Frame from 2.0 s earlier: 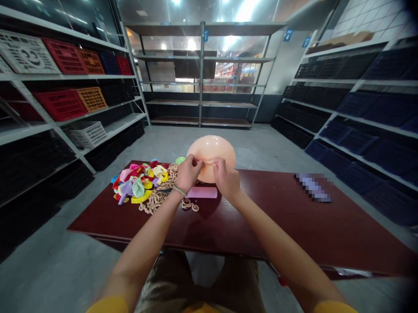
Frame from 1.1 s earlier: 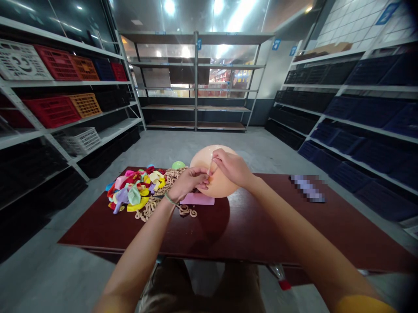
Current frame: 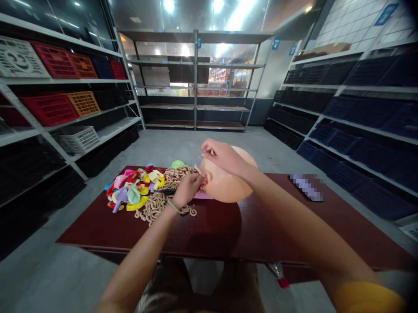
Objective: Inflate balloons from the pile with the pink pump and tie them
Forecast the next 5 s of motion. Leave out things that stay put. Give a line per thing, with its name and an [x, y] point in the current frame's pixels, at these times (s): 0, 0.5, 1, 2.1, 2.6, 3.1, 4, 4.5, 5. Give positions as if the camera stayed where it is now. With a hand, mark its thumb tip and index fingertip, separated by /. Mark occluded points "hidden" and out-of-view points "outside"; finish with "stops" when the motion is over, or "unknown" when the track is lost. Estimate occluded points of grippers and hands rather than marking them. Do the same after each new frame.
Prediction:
peach balloon: [229, 174] [229, 175] [225, 172] [214, 171] [209, 165] [205, 169] [209, 167] [208, 167] [212, 165]
beige curly clip: [199, 172] [200, 178] [199, 178] [191, 172] [187, 174] [188, 177] [191, 175] [193, 174] [200, 174]
left hand: [207, 173]/[205, 184] [203, 172]/[203, 183] [201, 173]/[201, 178] [200, 176]/[195, 177] [192, 174]/[191, 175] [194, 178]/[193, 177] [195, 174]/[194, 177] [198, 174]/[197, 178] [202, 174]/[202, 178]
right hand: [205, 155]/[203, 154] [207, 171]/[208, 175] [211, 175]/[209, 177] [202, 172]/[199, 176] [199, 175]/[197, 178] [198, 176]/[197, 177] [210, 170]/[203, 171] [208, 174]/[200, 170] [218, 174]/[213, 174]

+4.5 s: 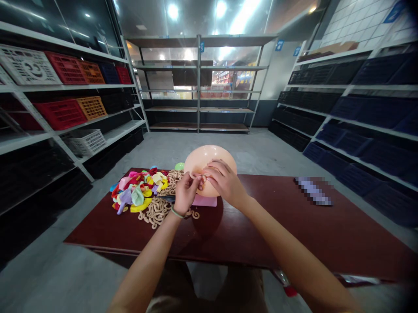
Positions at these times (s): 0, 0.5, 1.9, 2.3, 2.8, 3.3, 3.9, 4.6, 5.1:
peach balloon: [210, 170] [215, 168] [228, 150] [232, 127] [221, 139] [221, 139] [221, 139] hidden hidden
yellow balloon: hidden hidden hidden hidden hidden hidden [157, 186] [183, 178] [199, 178]
beige curly clip: [195, 177] [203, 176] [217, 184] [219, 155] hidden hidden hidden hidden hidden
left hand: [200, 176]/[199, 180] [205, 176]/[204, 180] [214, 187]/[215, 176] [217, 168]/[219, 157] [203, 168]/[205, 165] [150, 182]/[154, 180] [148, 184]/[152, 183] [186, 184]/[187, 176] [196, 176]/[194, 177]
right hand: [211, 177]/[203, 172] [221, 176]/[216, 176] [238, 166]/[255, 159] [242, 156]/[250, 151] [227, 165]/[226, 165] [179, 182]/[177, 181] [163, 187]/[160, 187] [184, 169]/[184, 168] [207, 182]/[206, 178]

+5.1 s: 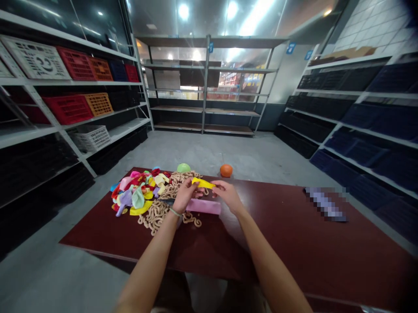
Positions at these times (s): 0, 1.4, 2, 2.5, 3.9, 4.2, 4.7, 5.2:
yellow balloon: [203, 183] [181, 182] [169, 182] [166, 184] [179, 172] [175, 172] [177, 172] [174, 163]
pink hand pump: [199, 206] [198, 206] [217, 196] [209, 200] [207, 195] stops
left hand: [200, 182]/[199, 182] [185, 180]/[186, 177] [174, 178]/[174, 175] [171, 179]/[172, 176] [186, 166]/[190, 170] [182, 166]/[186, 167] [182, 165]/[187, 171] [178, 159]/[184, 167]
right hand: [211, 188]/[211, 184] [199, 195]/[197, 192] [221, 201]/[220, 190] [216, 206]/[211, 192] [214, 203]/[214, 189] stops

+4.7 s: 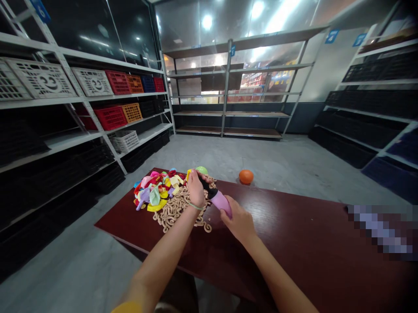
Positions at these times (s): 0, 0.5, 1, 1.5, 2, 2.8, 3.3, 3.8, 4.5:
yellow balloon: [189, 174] [187, 166] [191, 148] [165, 140] [193, 150] [169, 136] [191, 155] [163, 172] [162, 175]
pink hand pump: [219, 201] [218, 201] [219, 200] [212, 202] [214, 202] [209, 202] [222, 200] [232, 199] [232, 199]
left hand: [193, 168]/[199, 174] [190, 162]/[196, 170] [196, 157]/[201, 165] [172, 147]/[176, 153] [201, 161]/[203, 170] [175, 150]/[179, 156] [199, 171]/[204, 178] [180, 180]/[186, 184] [179, 179]/[187, 183]
right hand: [224, 210]/[225, 196] [223, 211]/[224, 197] [221, 211]/[225, 197] [216, 215]/[218, 199] [216, 215]/[218, 199] [212, 217]/[213, 198] [227, 210]/[228, 196] [245, 207]/[244, 197] [248, 205]/[245, 195]

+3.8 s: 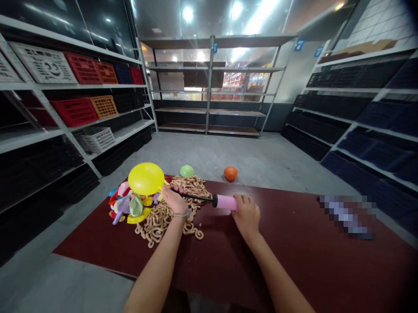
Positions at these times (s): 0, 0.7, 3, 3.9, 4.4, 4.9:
pink hand pump: [223, 202] [224, 201] [207, 202] [225, 199] [210, 203] [220, 203]
left hand: [166, 185]/[174, 189] [166, 184]/[174, 188] [176, 183]/[184, 183] [169, 184]/[176, 189] [176, 187]/[184, 192] unknown
right hand: [236, 207]/[235, 197] [239, 205]/[236, 195] [221, 209]/[214, 195] [241, 205]/[235, 193] [226, 210]/[220, 197] [235, 209]/[231, 197]

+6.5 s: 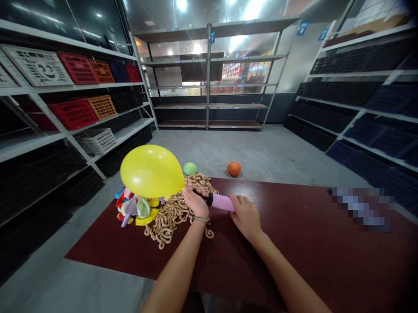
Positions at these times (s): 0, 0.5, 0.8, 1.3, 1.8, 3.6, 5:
yellow balloon: [152, 171] [139, 184] [155, 165] [135, 184] [148, 166] [210, 159] [257, 167]
pink hand pump: [221, 202] [233, 201] [221, 200] [225, 201] [233, 199] [210, 222] [217, 226]
left hand: [186, 185]/[196, 191] [179, 185]/[189, 190] [183, 185]/[192, 190] [178, 186]/[184, 190] [176, 184]/[185, 189] [194, 191]/[192, 201] [217, 195]/[216, 208]
right hand: [237, 207]/[232, 197] [248, 204]/[243, 195] [237, 207]/[228, 193] [241, 206]/[235, 195] [248, 204]/[240, 192] [224, 227]/[213, 210] [236, 193]/[223, 182]

